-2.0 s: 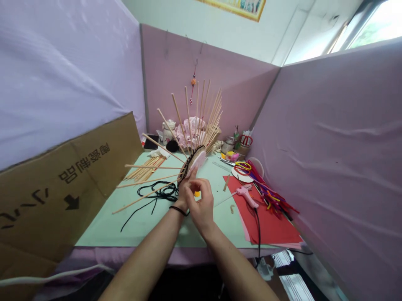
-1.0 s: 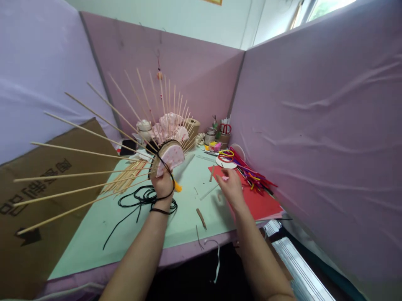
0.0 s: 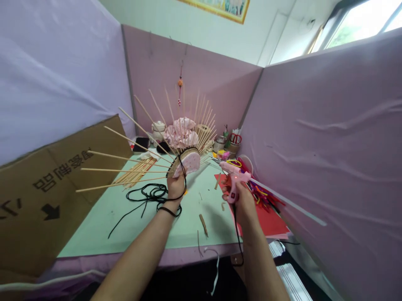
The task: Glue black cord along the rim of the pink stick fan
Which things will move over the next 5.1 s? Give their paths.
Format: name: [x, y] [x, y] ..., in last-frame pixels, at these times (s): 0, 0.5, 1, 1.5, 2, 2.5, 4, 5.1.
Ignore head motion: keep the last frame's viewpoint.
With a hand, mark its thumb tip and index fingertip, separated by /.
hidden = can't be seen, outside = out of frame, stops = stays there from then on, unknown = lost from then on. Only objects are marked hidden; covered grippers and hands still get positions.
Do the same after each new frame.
pink fan with wooden sticks: [185, 159] [189, 165] [190, 165] [190, 166] [191, 165] [191, 166] [191, 165] [185, 160]
pink hot glue gun: [236, 176] [211, 184] [210, 183] [210, 182] [210, 183] [210, 184] [204, 189] [241, 187]
left hand: [185, 167]/[182, 163] [193, 173]/[191, 165] [193, 173]/[191, 164] [193, 174]/[192, 165] [193, 174]/[192, 165] [193, 174]/[192, 165] [194, 175]/[191, 165] [184, 168]/[181, 163]
right hand: [236, 180]/[228, 178] [211, 189]/[204, 191] [209, 189]/[201, 190] [208, 189]/[202, 191] [209, 190]/[202, 192] [208, 191]/[202, 194] [204, 197]/[199, 202] [240, 190]/[245, 189]

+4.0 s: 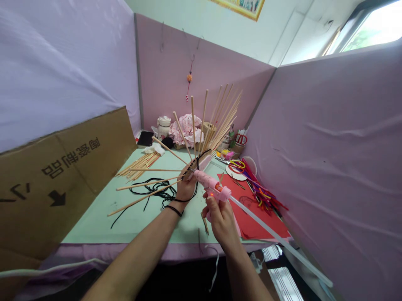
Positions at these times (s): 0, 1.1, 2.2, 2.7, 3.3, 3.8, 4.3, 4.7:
pink fan with wooden sticks: [197, 162] [190, 156] hidden [189, 157] stops
pink hot glue gun: [212, 186] [244, 188] [227, 195] stops
left hand: [199, 173]/[196, 162] [189, 165]/[186, 159] unknown
right hand: [209, 195]/[203, 200] [243, 191]/[247, 190] [176, 174]/[172, 170] unknown

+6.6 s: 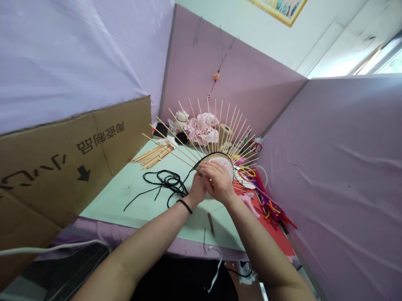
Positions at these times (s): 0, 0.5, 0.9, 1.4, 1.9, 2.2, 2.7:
right hand: [205, 176]/[198, 170] [205, 171]/[199, 165] [203, 169]/[198, 166] [197, 170]/[196, 172] [212, 174]/[208, 164] [222, 165]/[218, 155] [212, 168]/[206, 161]

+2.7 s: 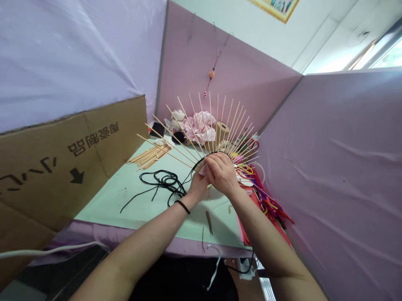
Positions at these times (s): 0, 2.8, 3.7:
pink fan with wooden sticks: [213, 157] [205, 155] [205, 158]
left hand: [214, 170]/[214, 171] [208, 164]/[205, 162] [206, 167]/[205, 161]
right hand: [208, 166]/[202, 160] [208, 177]/[207, 181] [244, 201]/[251, 200]

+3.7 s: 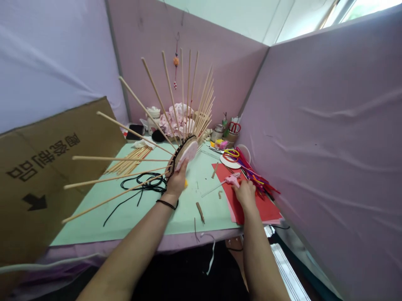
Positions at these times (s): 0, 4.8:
pink hot glue gun: [234, 180] [195, 185]
right hand: [233, 185]/[239, 182] [194, 198]/[188, 196]

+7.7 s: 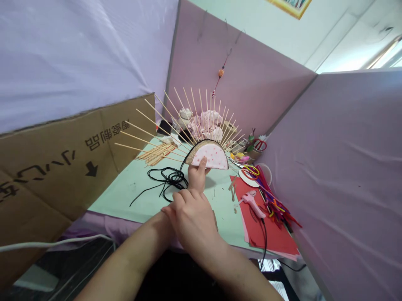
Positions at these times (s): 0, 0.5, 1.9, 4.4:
left hand: [206, 157]/[206, 155] [207, 159]/[205, 158] [211, 161]/[209, 162] [211, 160]/[214, 159]
right hand: [166, 204]/[174, 201] [196, 153]/[192, 154] [197, 165]/[192, 164] [205, 163]/[200, 153]

